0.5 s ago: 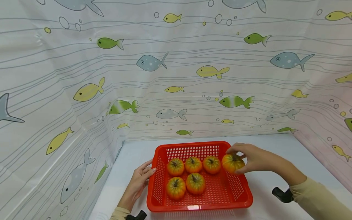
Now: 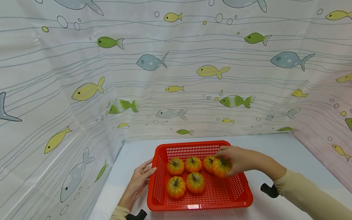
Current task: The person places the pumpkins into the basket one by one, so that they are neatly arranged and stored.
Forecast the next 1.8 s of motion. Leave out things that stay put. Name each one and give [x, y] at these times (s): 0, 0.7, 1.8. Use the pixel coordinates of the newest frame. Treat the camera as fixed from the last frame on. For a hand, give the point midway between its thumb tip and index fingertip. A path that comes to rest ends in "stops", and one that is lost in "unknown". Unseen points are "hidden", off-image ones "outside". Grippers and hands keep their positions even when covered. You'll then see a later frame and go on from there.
small orange pumpkin: [222, 167] [215, 179] hidden
right hand: [216, 169] [210, 182] unknown

